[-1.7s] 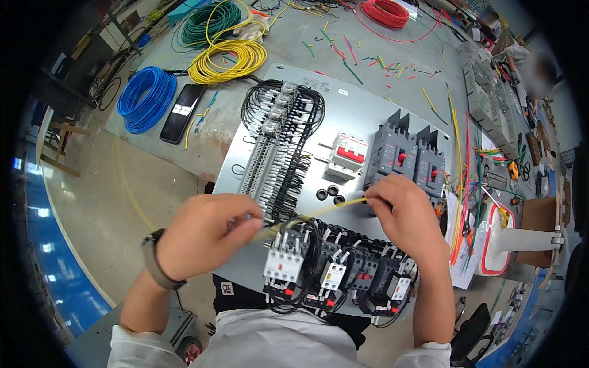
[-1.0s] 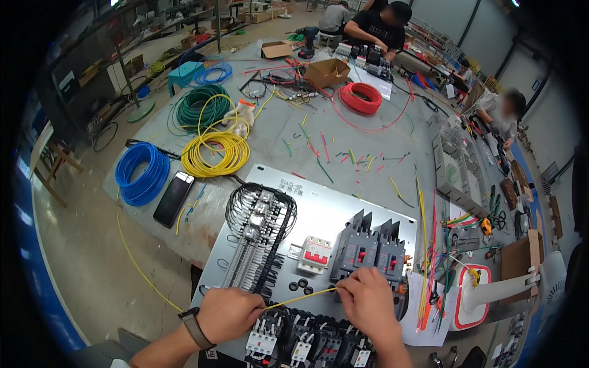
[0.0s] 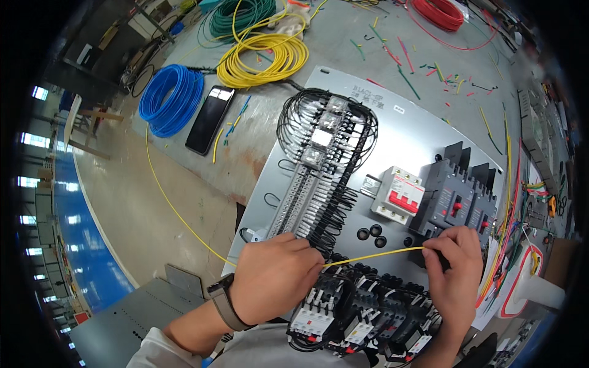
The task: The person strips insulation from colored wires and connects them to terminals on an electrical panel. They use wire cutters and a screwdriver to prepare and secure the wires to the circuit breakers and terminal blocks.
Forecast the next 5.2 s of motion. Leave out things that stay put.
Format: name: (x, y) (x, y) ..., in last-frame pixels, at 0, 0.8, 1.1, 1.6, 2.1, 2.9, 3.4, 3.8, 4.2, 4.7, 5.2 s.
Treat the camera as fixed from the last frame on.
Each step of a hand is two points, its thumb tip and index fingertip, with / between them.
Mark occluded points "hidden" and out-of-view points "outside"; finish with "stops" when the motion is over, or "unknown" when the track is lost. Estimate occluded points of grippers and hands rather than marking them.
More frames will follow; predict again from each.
yellow wire: (374, 256) (374, 255) (384, 296) (355, 365) (341, 325) (276, 297) outside (373, 367) (414, 329) (423, 268) (406, 260)
left hand: (316, 268)/(315, 267) (312, 267)/(312, 264) (301, 315)/(301, 313) (339, 365)/(346, 366) (264, 302)/(267, 298) (202, 262)/(200, 260) outside (351, 365)/(356, 367) (394, 330)/(396, 328) (358, 290)/(361, 287) (348, 277)/(351, 275)
right hand: (432, 252)/(434, 247) (434, 251)/(436, 246) (461, 282)/(465, 277) (365, 366)/outside (410, 336)/(417, 342) (367, 324)/(373, 328) outside outside (430, 330)/(438, 330) (451, 257)/(454, 252) (434, 257)/(435, 249)

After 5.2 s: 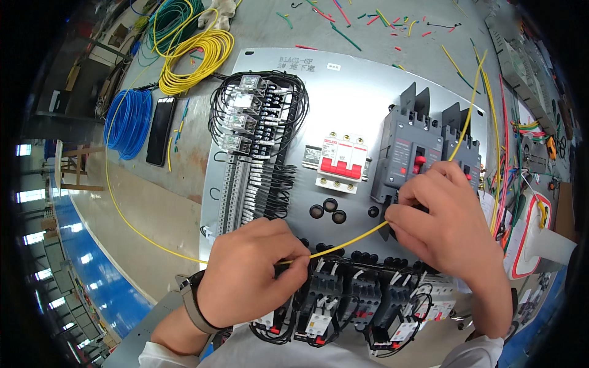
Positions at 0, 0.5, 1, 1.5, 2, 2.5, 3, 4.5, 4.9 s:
yellow wire: (364, 236) (364, 232) (362, 233) (363, 234) (375, 262) outside outside outside outside
left hand: (297, 262)/(299, 260) (301, 261)/(303, 258) (304, 261)/(301, 259) (310, 260)/(304, 261) (284, 282)/(284, 285) (298, 367)/outside (267, 366)/outside (241, 344)/(240, 345) (240, 343)/(238, 344)
right hand: (404, 227)/(400, 217) (405, 230)/(402, 219) (407, 230)/(402, 219) (405, 227)/(401, 217) (422, 250)/(421, 240) outside outside outside (435, 361)/outside

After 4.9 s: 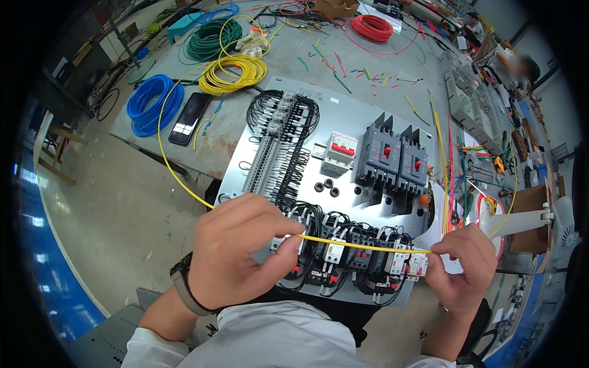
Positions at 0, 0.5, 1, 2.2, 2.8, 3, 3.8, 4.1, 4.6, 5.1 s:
yellow wire: (400, 250) (402, 248) (404, 242) (331, 156) (361, 141) (369, 139) (377, 131) (384, 130) (384, 92) (342, 51)
orange-handled wire strippers: hidden hidden hidden (453, 221) (462, 218) (469, 215) (458, 269) (515, 275) (431, 218) (299, 171)
left hand: (290, 241)/(295, 230) (291, 238)/(294, 228) (272, 234)/(277, 225) (245, 204)/(249, 202) (257, 207)/(261, 202) (257, 207)/(262, 203) (258, 204)/(261, 200) (264, 207)/(269, 200) (255, 183)/(273, 165) (241, 173)/(244, 118)
right hand: (433, 257)/(439, 250) (435, 254)/(441, 247) (431, 246)/(438, 238) (452, 245)/(458, 235) (472, 230)/(470, 226) (481, 230)/(479, 224) (477, 272)/(477, 272) (524, 290)/(526, 275) (411, 223)/(402, 208) (291, 185)/(297, 165)

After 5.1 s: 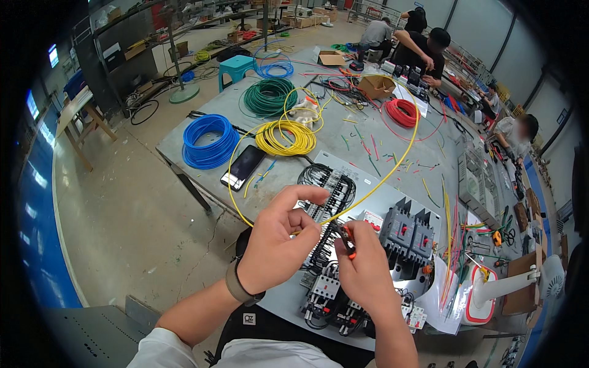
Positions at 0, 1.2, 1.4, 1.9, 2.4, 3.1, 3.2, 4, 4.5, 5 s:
yellow wire: (398, 166) (408, 161) (407, 151) (398, 165) (365, 144) (413, 211) (413, 197) (410, 177) (413, 184) (413, 200)
green wire: hidden hidden hidden hidden hidden hidden hidden (276, 105) (241, 86) (258, 65)
orange-handled wire strippers: (345, 237) (316, 238) (318, 239) (318, 250) (416, 249) (419, 237) stops
left hand: (315, 233)/(324, 195) (297, 237)/(304, 191) (294, 219)/(306, 191) (374, 205)/(360, 224) (320, 213)/(312, 226) (347, 302)/(343, 296) (342, 292)/(336, 286) (276, 111)/(273, 114) (235, 64)/(238, 57) (204, 74)/(208, 71)
right hand: (339, 247)/(346, 233) (314, 252)/(321, 230) (316, 248)/(325, 234) (315, 258)/(324, 246) (407, 254)/(417, 248) (371, 272)/(366, 272) (373, 269)/(367, 270) (373, 263)/(364, 260) stops

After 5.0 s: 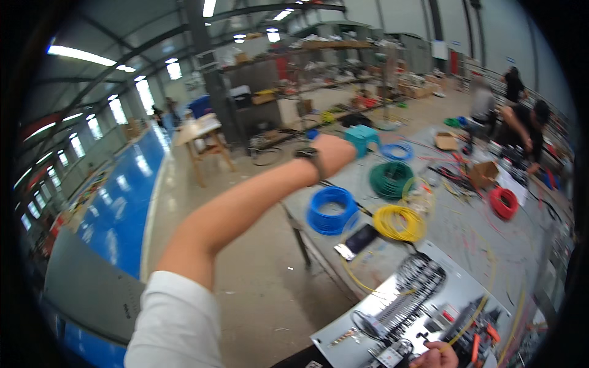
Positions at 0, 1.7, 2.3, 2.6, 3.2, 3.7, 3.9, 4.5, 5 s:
yellow wire: (484, 299) (462, 302) (424, 290) (439, 298) (432, 301) (421, 296) (434, 292) (458, 302) (461, 305)
green wire: (385, 158) hidden (352, 352) (343, 344) (263, 286) (394, 324) (409, 318) (442, 309) (447, 310)
left hand: (340, 158)/(342, 155) outside outside (289, 363)/(265, 356) (218, 311)/(198, 312) (362, 348)/(366, 366) (374, 343)/(387, 361) (392, 350)/outside (398, 352)/outside
right hand: (431, 348)/(425, 344) (419, 352)/(415, 350) (378, 350)/(365, 339) (392, 354)/(377, 346) (390, 357)/(372, 350) (397, 334)/(385, 315) (420, 321)/(402, 305) (439, 319)/(415, 326) (448, 322)/(424, 327)

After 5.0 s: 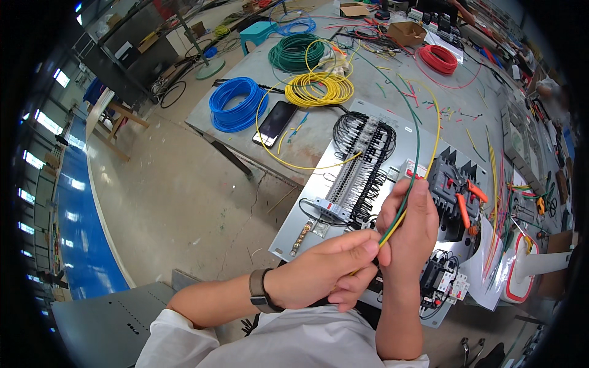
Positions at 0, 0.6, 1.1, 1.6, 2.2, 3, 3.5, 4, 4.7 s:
yellow wire: (434, 152) (403, 171) (382, 157) (294, 209) (258, 256) (245, 257) (238, 198) (248, 212) (240, 212)
green wire: (416, 164) (394, 166) (381, 138) (297, 188) (277, 177) (242, 257) (235, 181) (245, 191) (240, 192)
orange-handled wire strippers: (465, 192) (465, 192) (465, 192) (465, 192) (465, 192) (465, 192) (465, 192) (465, 192) (449, 149)
left hand: (372, 240)/(384, 263) (323, 293)/(329, 294) (270, 319)/(273, 317) (258, 294)/(262, 295) (251, 285)/(259, 290) (237, 298)/(244, 303) (231, 228)/(247, 237) (239, 230)/(253, 220) (231, 229)/(241, 209)
right hand: (425, 181)/(393, 194) (388, 206)/(360, 195) (388, 165)/(372, 167) (290, 212)/(274, 219) (274, 190)/(261, 198) (249, 178)/(238, 187) (237, 198)/(226, 216) (454, 205)/(462, 165) (446, 176)/(433, 141)

